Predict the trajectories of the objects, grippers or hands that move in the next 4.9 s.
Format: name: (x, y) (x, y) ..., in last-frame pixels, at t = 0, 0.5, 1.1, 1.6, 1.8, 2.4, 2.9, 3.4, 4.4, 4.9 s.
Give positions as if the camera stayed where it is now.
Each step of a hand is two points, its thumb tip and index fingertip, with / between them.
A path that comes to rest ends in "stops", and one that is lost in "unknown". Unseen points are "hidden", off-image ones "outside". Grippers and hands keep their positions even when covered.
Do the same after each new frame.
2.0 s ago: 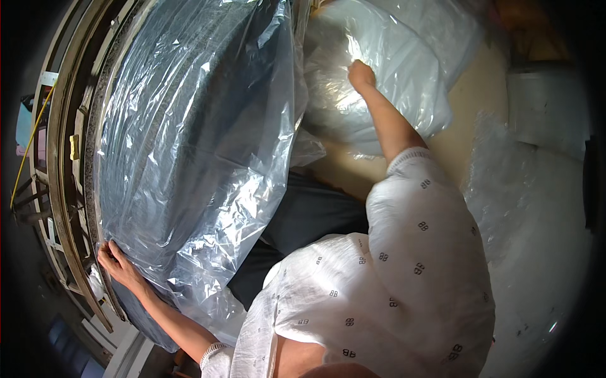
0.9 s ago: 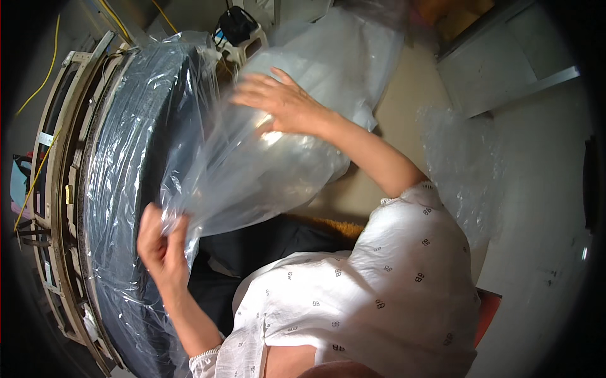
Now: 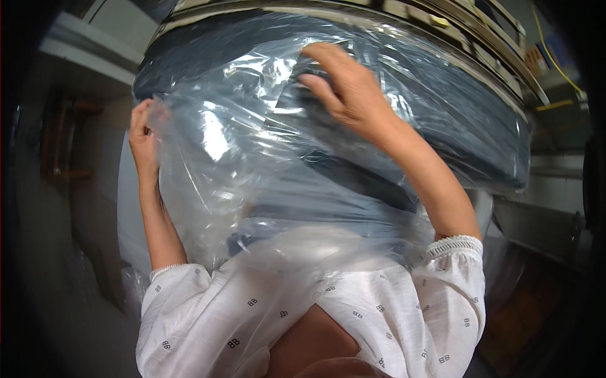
large clear plastic bag: (284, 151) (286, 148) (253, 137) (265, 132) (253, 125) (229, 130) (233, 127) (313, 144) (343, 150) (350, 142)
left hand: (162, 120)/(158, 104) (247, 96)/(254, 76) (126, 69)/(124, 57) (175, 65)/(176, 66) (162, 68)/(165, 67) (133, 89)/(130, 90) (132, 86)/(130, 87) (131, 69)/(126, 65) (61, 135)/(60, 137) (65, 182)/(65, 177)
right hand: (309, 80)/(307, 53) (323, 85)/(322, 51) (342, 76)/(344, 75) (343, 73)/(348, 75) (348, 58)/(345, 58) (339, 90)/(352, 91) (342, 87)/(350, 85) (452, 236)/(454, 230) (470, 131)/(476, 107) (472, 87)/(475, 78)

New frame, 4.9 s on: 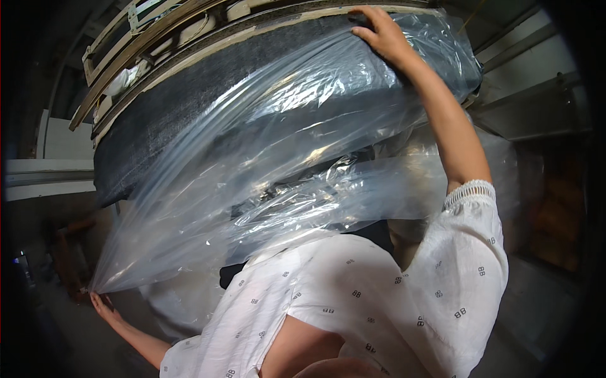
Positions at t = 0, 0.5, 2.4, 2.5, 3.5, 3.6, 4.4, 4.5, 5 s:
large clear plastic bag: (275, 151) (249, 137) (248, 142) (275, 122) (308, 137) (305, 139) (267, 126) stops
left hand: (91, 295)/(90, 291) (90, 157)/(90, 159) (84, 165)/(82, 164) (90, 147)/(86, 140) (114, 231)/(113, 224) (118, 232)/(118, 225) (107, 111)/(106, 114) (107, 111)/(107, 113) (103, 123)/(104, 129)
right hand: (357, 26)/(356, 15) (444, 1)/outside (429, 47)/(431, 32) (428, 54)/(432, 38) (404, 29)/(405, 24) (405, 27)/(407, 22) (407, 0)/(411, 1) (407, 1)/(412, 1) outside/(426, 4)

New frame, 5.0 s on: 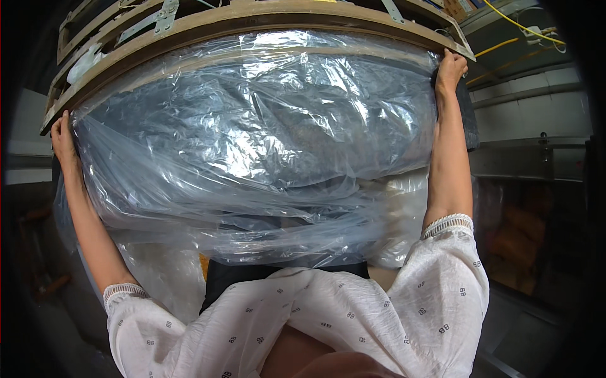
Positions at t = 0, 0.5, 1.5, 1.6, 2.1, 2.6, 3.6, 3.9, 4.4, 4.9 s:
large clear plastic bag: (260, 156) (277, 152) (343, 176) (336, 166) (257, 171) (190, 200) (263, 257) (308, 282) (306, 295) (238, 343)
left hand: (67, 114)/(67, 120) (54, 160)/(60, 155) (82, 118)/(79, 111) (108, 104)/(104, 94) (294, 81)/(294, 44) (120, 242)/(112, 240) (309, 301)/(330, 283) (282, 302)/(282, 285) (290, 284)/(292, 285) (170, 332)/(151, 353)
right hand: (444, 48)/(449, 56) (430, 92)/(435, 91) (479, 159)/(478, 159) (490, 155)/(489, 148) (370, 138)/(360, 103) (343, 112)/(338, 95) (303, 247)/(298, 200) (320, 253)/(305, 239) (320, 280)/(304, 269) (330, 280)/(328, 301)

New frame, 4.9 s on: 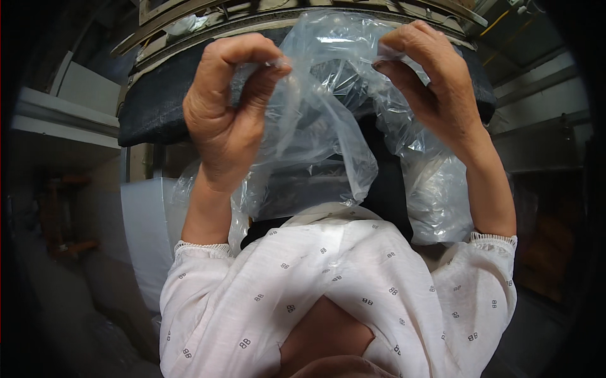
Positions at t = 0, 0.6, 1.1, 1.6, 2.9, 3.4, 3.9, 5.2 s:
large clear plastic bag: (327, 113) (316, 125) (360, 162) (393, 129) (279, 120) (245, 141) (310, 108) (348, 132)
right hand: (386, 67)/(385, 50) (385, 123)/(387, 107) (514, 253)/(516, 251) (483, 78)/(485, 67) (191, 174)/(197, 155) (304, 169)/(316, 178) (428, 160)/(426, 153) (454, 70)/(458, 72)

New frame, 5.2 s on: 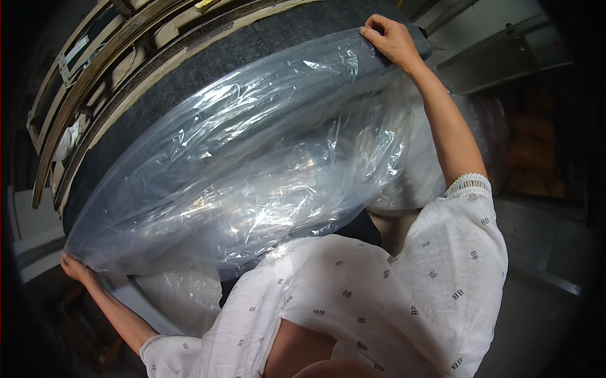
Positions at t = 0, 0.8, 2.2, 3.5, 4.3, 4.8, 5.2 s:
large clear plastic bag: (265, 165) (222, 167) (182, 156) (157, 273) (151, 277) stops
left hand: (63, 254)/(62, 251) (53, 224)/(54, 225) (60, 197)/(66, 201) (88, 247)/(83, 243) (87, 255)/(103, 255) (94, 258)/(93, 253) (109, 260)/(99, 268)
right hand: (363, 31)/(370, 30) outside outside (103, 239)/(107, 230) (101, 220)/(111, 231) (103, 243)/(109, 238) (116, 248)/(111, 234)

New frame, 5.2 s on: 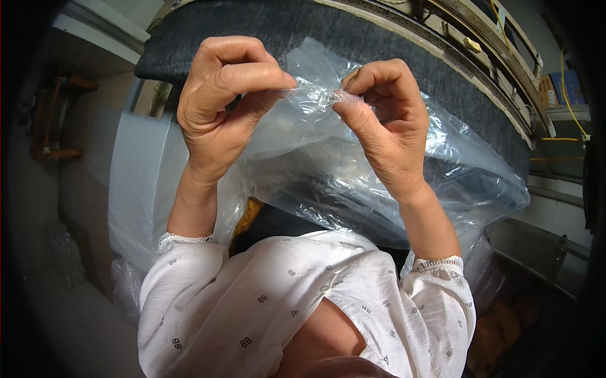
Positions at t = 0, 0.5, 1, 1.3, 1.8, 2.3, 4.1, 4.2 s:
large clear plastic bag: (350, 165) (340, 172) (326, 169) (325, 174) (346, 176) (365, 180) (389, 143) (390, 141)
left hand: (288, 92)/(288, 83) (297, 112)/(281, 92) (286, 121)/(277, 106) (265, 84)/(264, 68) (299, 98)/(295, 98) (325, 110)/(321, 118) (414, 22)/(406, 20) (413, 20)/(406, 19)
right hand: (338, 100)/(352, 88) (332, 122)/(348, 115) (319, 111)/(301, 78) (322, 84)/(318, 90) (345, 105)/(353, 92) (391, 98)/(371, 112) (456, 49)/(457, 52) (456, 49)/(457, 52)

